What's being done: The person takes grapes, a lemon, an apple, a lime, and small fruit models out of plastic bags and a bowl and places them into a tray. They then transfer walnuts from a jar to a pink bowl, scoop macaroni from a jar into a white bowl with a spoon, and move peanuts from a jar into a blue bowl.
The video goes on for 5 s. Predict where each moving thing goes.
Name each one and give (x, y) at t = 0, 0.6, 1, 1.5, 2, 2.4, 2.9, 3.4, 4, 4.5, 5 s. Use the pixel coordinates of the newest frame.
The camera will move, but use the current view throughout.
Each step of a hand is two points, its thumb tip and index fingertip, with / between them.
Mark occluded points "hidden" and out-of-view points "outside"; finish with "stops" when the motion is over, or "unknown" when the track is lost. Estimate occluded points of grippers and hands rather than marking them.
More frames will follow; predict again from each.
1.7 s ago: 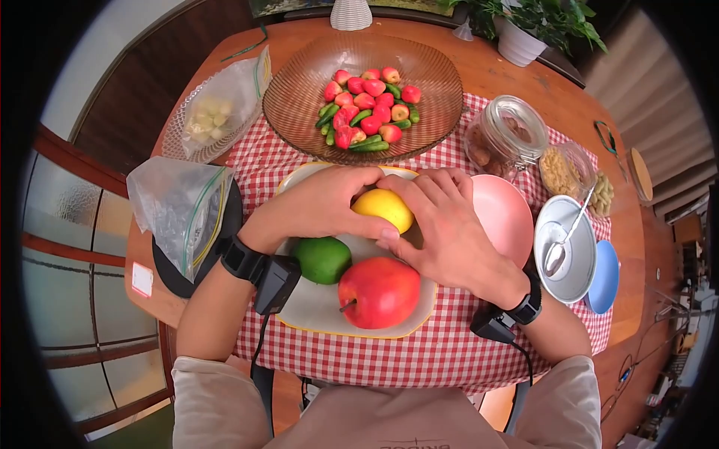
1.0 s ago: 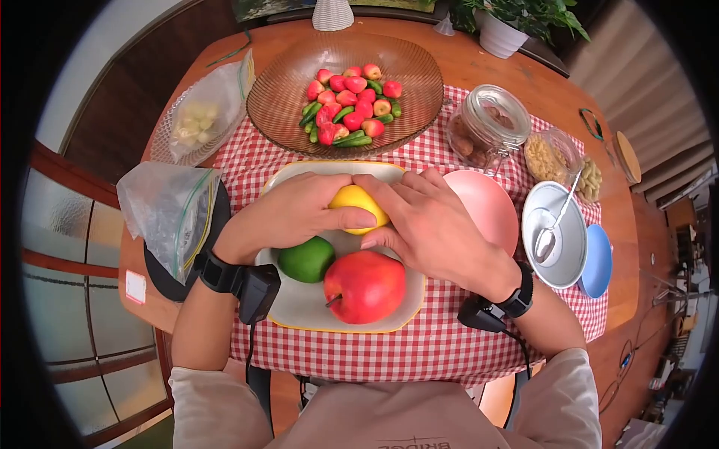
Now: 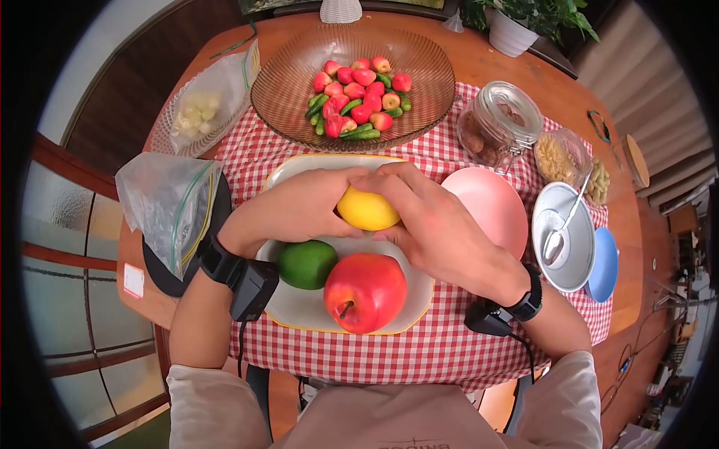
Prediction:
yellow lemon: (367, 208) (362, 204) (364, 197) (359, 204) (361, 196) (358, 205) (358, 202) (367, 193) (357, 210) stops
left hand: (363, 240)/(379, 192) (372, 242)/(382, 195) (367, 235)/(381, 185) (359, 251)/(377, 205) (364, 239)/(380, 192) (357, 247)/(373, 202) (361, 247)/(375, 201) (363, 242)/(380, 197) (354, 248)/(362, 219) (361, 244)/(373, 199) (358, 249)/(364, 218)
right hand: (375, 239)/(360, 187) (353, 241)/(361, 171) (371, 221)/(379, 170) (377, 228)/(353, 189) (359, 227)/(362, 165) (369, 231)/(355, 179) (374, 226)/(358, 181) (379, 215)/(375, 171) (357, 215)/(363, 188) (363, 224)/(354, 185) (358, 229)/(360, 182)

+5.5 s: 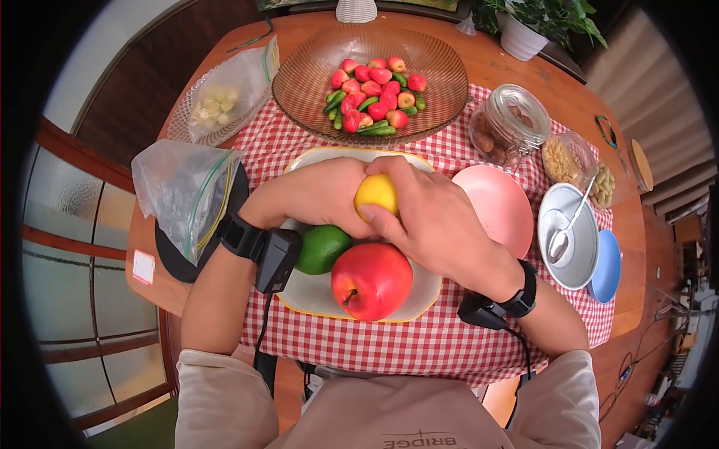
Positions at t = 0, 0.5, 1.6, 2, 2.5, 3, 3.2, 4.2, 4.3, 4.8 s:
yellow lemon: (376, 196) (385, 183) (269, 130) (237, 203) (174, 212) (195, 198) stops
large red apple: (371, 281) (371, 281) (371, 281) (371, 281) (381, 241) (387, 206) (413, 185) (371, 208) (371, 213) (380, 209)
clear zip bag with green and yellow seal: (188, 194) (188, 194) (242, 208) (216, 159) (186, 178) (217, 179) stops
left hand: (368, 234)/(386, 204) (370, 222)/(368, 206) (231, 114)/(240, 94) (169, 102)/(184, 87) (156, 132)/(159, 116) (411, 170)/(395, 143) (420, 187)/(413, 136) (377, 248)/(393, 180) (379, 262)/(401, 185) (375, 257)/(392, 196)
right hand: (374, 209)/(379, 171) (382, 211)/(389, 168) (300, 205)/(252, 83) (376, 264)/(373, 202) (404, 282)/(374, 222) (389, 240)/(385, 162) (416, 234)/(419, 137) (386, 245)/(381, 173) (383, 241)/(384, 171) (379, 242)/(381, 173)

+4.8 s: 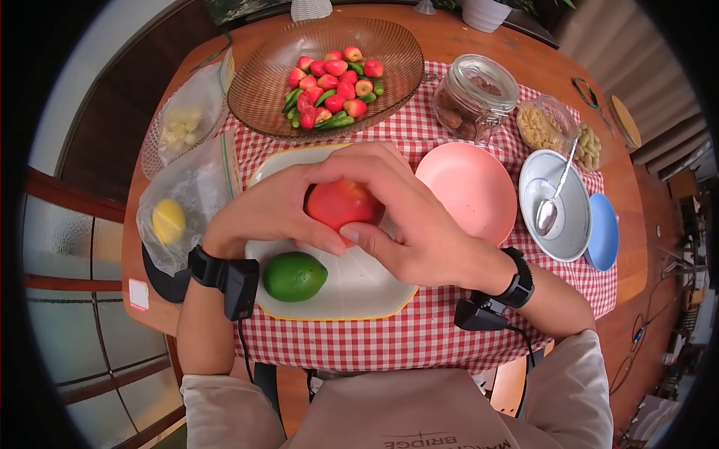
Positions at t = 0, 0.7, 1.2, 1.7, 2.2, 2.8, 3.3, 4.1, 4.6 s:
left hand: (341, 256)/(356, 190) (329, 274)/(357, 196) (330, 265)/(344, 221) (323, 280)/(350, 214) (326, 293)/(362, 218) (332, 277)/(360, 177) (326, 256)/(351, 167) (341, 253)/(330, 162) (341, 264)/(334, 172)
right hand: (339, 239)/(325, 167) (351, 245)/(319, 182) (365, 241)/(329, 201) (336, 241)/(334, 185) (336, 236)/(333, 183) (337, 234)/(344, 163) (338, 244)/(337, 163) (329, 232)/(335, 163) (334, 233)/(330, 159)

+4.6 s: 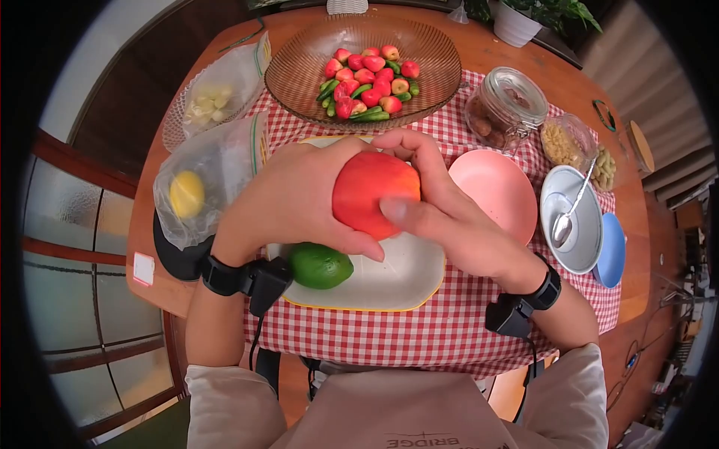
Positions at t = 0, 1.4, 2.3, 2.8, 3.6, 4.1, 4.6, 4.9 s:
yellow lemon: (187, 193) hidden (207, 200) (207, 202) (211, 174) stops
large red apple: (375, 195) (371, 78) (247, 143) (229, 162) (237, 133) stops
green lime: (319, 265) (319, 265) (319, 265) (319, 265) (375, 211) (372, 215) (358, 225) (356, 229)
clear zip bag with green and yellow seal: (210, 177) (246, 154) (229, 140) (224, 135) (228, 130) stops
left hand: (373, 253)/(373, 162) (236, 117)/(234, 100) (176, 110)/(167, 93) (148, 108)/(137, 100) (377, 225)/(376, 184) (357, 258)/(387, 191) (352, 268)/(367, 218) (349, 272)/(355, 229)
right hand: (380, 219)/(376, 147) (274, 137)/(344, 30) (243, 209)/(235, 149) (245, 153)/(244, 112) (376, 241)/(371, 185) (362, 227)/(378, 184) (345, 256)/(368, 203) (357, 243)/(373, 205)

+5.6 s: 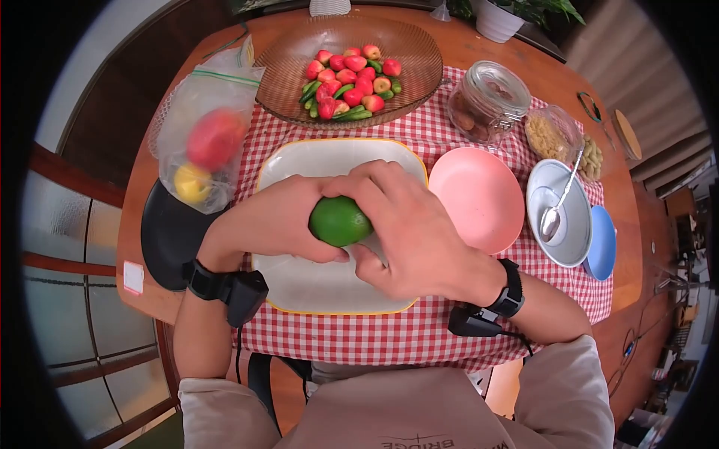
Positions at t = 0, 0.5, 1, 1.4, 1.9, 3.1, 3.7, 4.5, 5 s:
green lime: (340, 220) (339, 223) (349, 227) (337, 218) (346, 220) (341, 220) (343, 223) (342, 247) (344, 221)
left hand: (337, 265)/(352, 211) (333, 266)/(342, 229) (343, 269)/(349, 233) (340, 264)/(336, 233) (336, 262)/(347, 218) (345, 259)/(335, 204) (343, 249)/(354, 191) (340, 286)/(379, 174) (341, 261)/(367, 168)
right hand: (344, 248)/(336, 195) (350, 247)/(334, 219) (348, 242)/(351, 200) (348, 245)/(335, 207) (344, 241)/(345, 208) (349, 241)/(358, 200) (352, 223)/(364, 200) (369, 225)/(357, 203) (351, 254)/(340, 193)

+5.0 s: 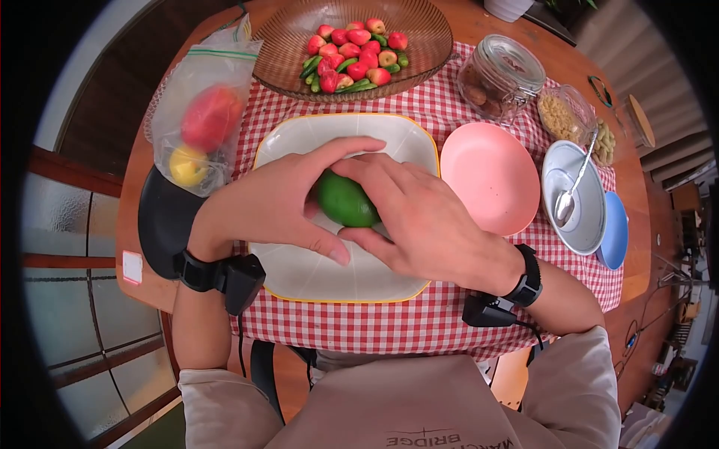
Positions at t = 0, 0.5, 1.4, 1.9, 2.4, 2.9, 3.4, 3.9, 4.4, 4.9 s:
yellow lemon: (188, 165) (188, 165) (188, 165) (188, 165) (188, 165) (188, 165) (188, 165) (205, 174) (227, 186) (253, 199)
large red apple: (211, 118) (211, 118) (211, 118) (211, 118) (211, 118) (211, 118) (211, 118) (209, 144) (174, 164) (179, 189)
green lime: (347, 199) (344, 200) (343, 184) (355, 199) (354, 206) (343, 184) (344, 180) outside (156, 61) hidden
clear zip bag with green and yellow seal: (202, 116) (202, 116) (202, 116) (202, 116) (202, 116) (202, 116) (203, 118) (211, 129) (179, 125) (153, 134)
left hand: (344, 243)/(373, 143) (344, 237)/(361, 171) (351, 223)/(352, 166) (344, 240)/(332, 211) (340, 239)/(338, 201) (327, 205)/(329, 185) (192, 78)/(208, 45) (169, 122)/(167, 99) (117, 129)/(109, 109) (76, 128)/(93, 71)
right hand: (356, 236)/(343, 169) (358, 212)/(358, 168) (334, 225)/(342, 150) (349, 211)/(359, 166) (336, 239)/(351, 170) (343, 219)/(345, 142) (347, 225)/(342, 152) (200, 38)/outside (202, 111)/(198, 92) (168, 114)/(128, 96)

